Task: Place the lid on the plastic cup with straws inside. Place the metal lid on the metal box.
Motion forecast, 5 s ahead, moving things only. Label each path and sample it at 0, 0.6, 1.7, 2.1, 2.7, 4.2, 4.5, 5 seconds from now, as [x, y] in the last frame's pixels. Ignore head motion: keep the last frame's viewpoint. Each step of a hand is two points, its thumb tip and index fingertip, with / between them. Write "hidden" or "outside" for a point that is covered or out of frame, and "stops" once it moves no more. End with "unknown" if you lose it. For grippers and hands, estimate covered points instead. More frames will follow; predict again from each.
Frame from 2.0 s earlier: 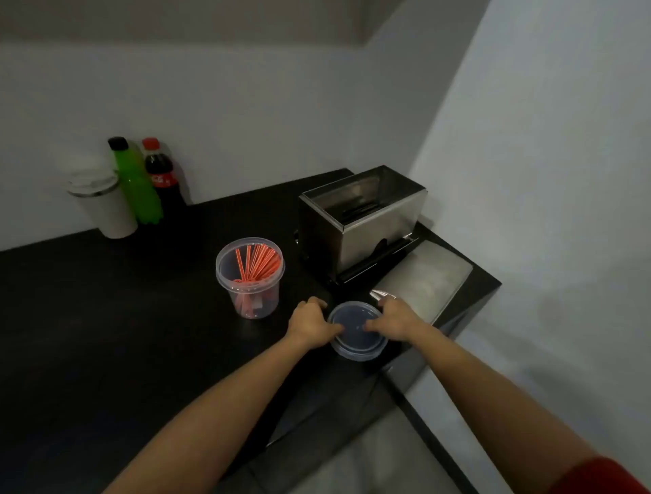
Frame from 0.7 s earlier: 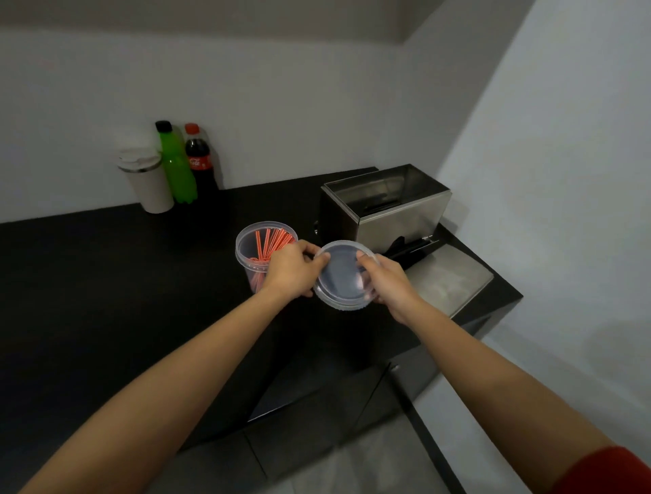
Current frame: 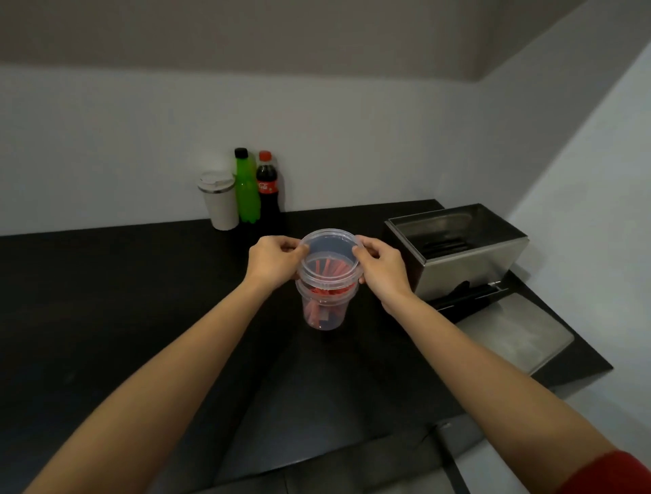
round clear plastic lid: [330, 257] [330, 266] [325, 274] stops
left hand: [305, 243]/[303, 242] [310, 257]/[306, 252] [303, 265]/[301, 259] [304, 265]/[300, 254] [313, 265]/[304, 242] [507, 334]/[500, 301] [504, 354]/[493, 314] [494, 374]/[469, 323]
right hand: [355, 245]/[357, 231] [353, 257]/[354, 246] [349, 261]/[349, 253] [348, 262]/[352, 248] [343, 257]/[350, 243] [527, 325]/[524, 313] [534, 332]/[534, 317] [532, 332]/[550, 318]

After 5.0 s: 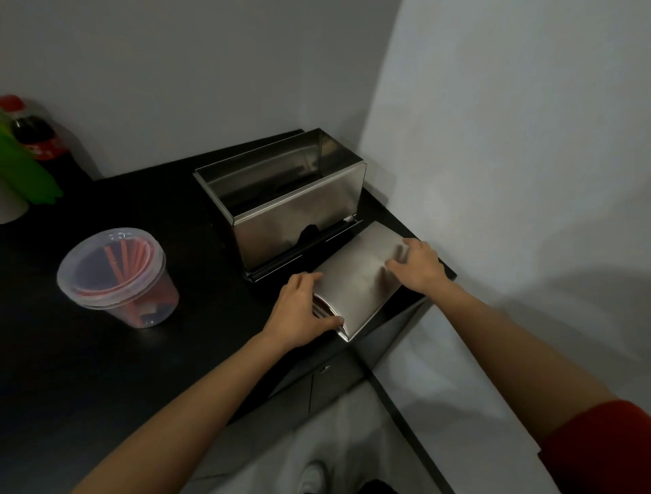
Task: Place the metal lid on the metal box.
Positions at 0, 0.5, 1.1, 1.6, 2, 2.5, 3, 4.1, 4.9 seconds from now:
curved metal lid: [360, 277] [362, 277] [360, 279] [359, 280] [366, 274] [371, 278] [371, 288] [285, 159] [280, 169]
left hand: [343, 319]/[320, 270] [348, 322]/[315, 267] [340, 324]/[311, 267] [334, 329]/[310, 269] [333, 329]/[311, 267] [329, 293]/[291, 264] [319, 287]/[283, 277] [227, 150]/[213, 157] [222, 153]/[180, 150]
right hand: [385, 261]/[404, 241] [393, 245]/[415, 240] [392, 238]/[419, 240] [394, 236]/[420, 242] [393, 227]/[418, 240] [409, 238]/[413, 250] [428, 243]/[428, 267] [346, 122]/[357, 120] [327, 134]/[341, 133]

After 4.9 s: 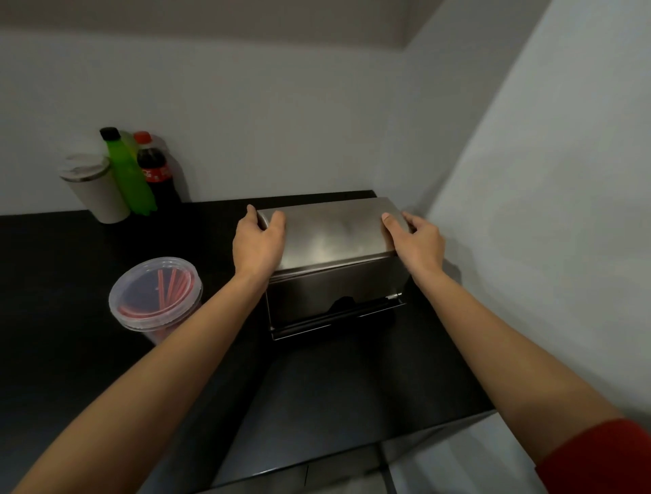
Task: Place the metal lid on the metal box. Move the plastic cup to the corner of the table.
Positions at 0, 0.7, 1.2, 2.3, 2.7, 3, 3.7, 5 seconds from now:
round clear plastic lid: [156, 292] [156, 292] [156, 292] [156, 292] [156, 292] [156, 292] [156, 292] [173, 247]
clear plastic cup with red straws: [164, 321] [164, 321] [164, 321] [164, 321] [164, 321] [164, 321] [164, 321] [178, 272]
left hand: [277, 213]/[245, 201] [284, 225]/[244, 208] [287, 225]/[246, 208] [313, 275]/[257, 219] [298, 279]/[254, 232] [267, 287]/[230, 245] [152, 325]/[121, 252] [176, 284]/[154, 235]
right hand: [384, 213]/[402, 211] [381, 215]/[399, 210] [379, 215]/[396, 212] [374, 228]/[399, 224] [355, 258]/[386, 229] [328, 280]/[352, 247] [165, 294]/[189, 258] [158, 276]/[206, 238]

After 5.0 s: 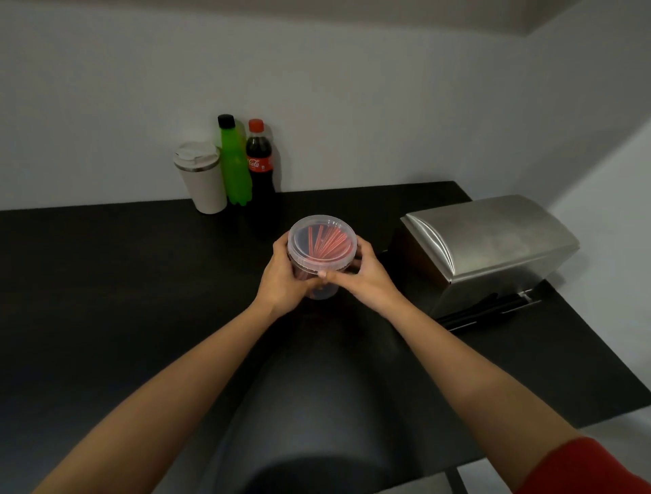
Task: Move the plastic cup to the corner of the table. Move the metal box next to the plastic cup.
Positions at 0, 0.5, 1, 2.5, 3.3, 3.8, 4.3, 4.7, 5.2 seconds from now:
round clear plastic lid: [322, 242] [321, 216] [320, 191] [316, 163] stops
clear plastic cup with red straws: [322, 267] [320, 239] [319, 213] [316, 183] stops
left hand: [328, 280]/[296, 229] [320, 252]/[296, 220] [315, 226]/[300, 205] [311, 199]/[297, 182] [301, 202]/[288, 186] [321, 204]/[309, 182] [378, 229]/[360, 192] [441, 301]/[410, 230] [473, 338]/[415, 259]
right hand: [317, 273]/[345, 233] [315, 247]/[338, 221] [313, 219]/[327, 206] [312, 196]/[325, 183] [316, 192]/[338, 188] [332, 184]/[355, 172] [388, 182]/[402, 159] [490, 232]/[516, 208] [527, 289]/[581, 252]

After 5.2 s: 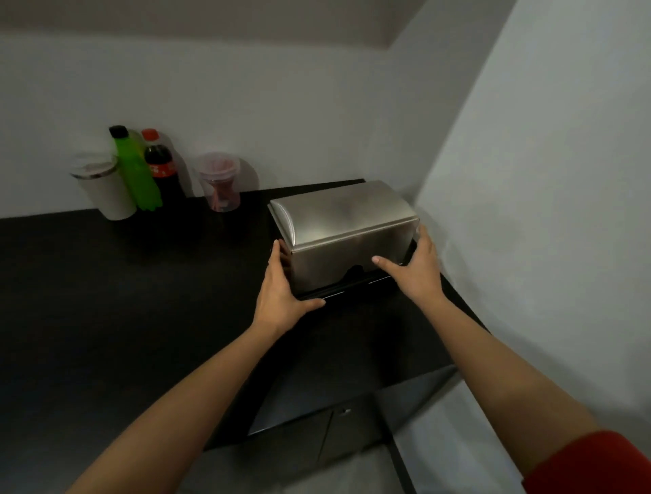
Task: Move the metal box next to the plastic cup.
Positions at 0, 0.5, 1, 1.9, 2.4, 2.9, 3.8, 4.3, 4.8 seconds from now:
curved metal lid: [343, 212] [342, 213] [338, 210] [311, 181] [302, 166] [296, 159] stops
stainless steel box: [346, 255] [346, 257] [342, 254] [315, 221] [306, 204] [300, 195] [298, 190] stops
left hand: [327, 303]/[274, 238] [328, 303]/[276, 246] [326, 298]/[276, 248] [290, 252]/[256, 211] [280, 230]/[249, 195] [275, 218]/[252, 190] stops
right hand: [372, 256]/[419, 222] [374, 284]/[404, 240] [369, 278]/[397, 242] [336, 241]/[363, 212] [323, 221]/[347, 194] [317, 212]/[342, 187] stops

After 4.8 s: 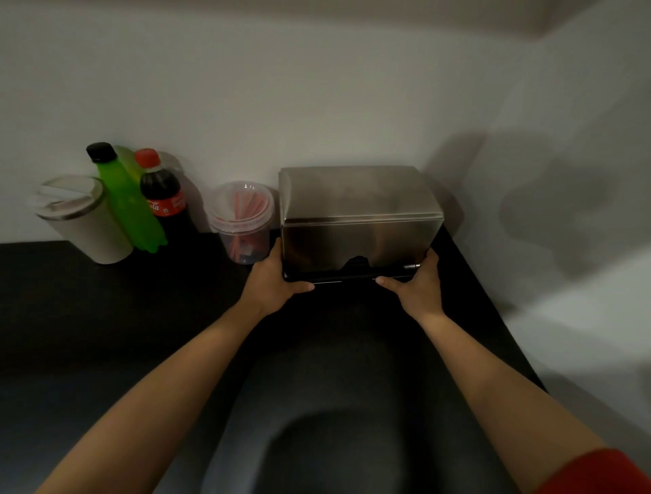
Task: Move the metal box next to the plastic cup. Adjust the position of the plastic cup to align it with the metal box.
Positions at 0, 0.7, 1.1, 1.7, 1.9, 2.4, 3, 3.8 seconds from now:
left hand: [313, 286]/[293, 240] [312, 285]/[294, 242] [312, 284]/[294, 241] [311, 285]/[284, 244] [298, 272]/[273, 243] [218, 233]/[199, 223] [218, 211]/[208, 209] [216, 210]/[205, 207]
right hand: [377, 279]/[419, 244] [377, 277]/[421, 244] [375, 278]/[421, 244] [366, 269]/[386, 242] [327, 271]/[329, 253] [247, 280]/[253, 250] [215, 254]/[254, 210] [208, 257]/[253, 211]

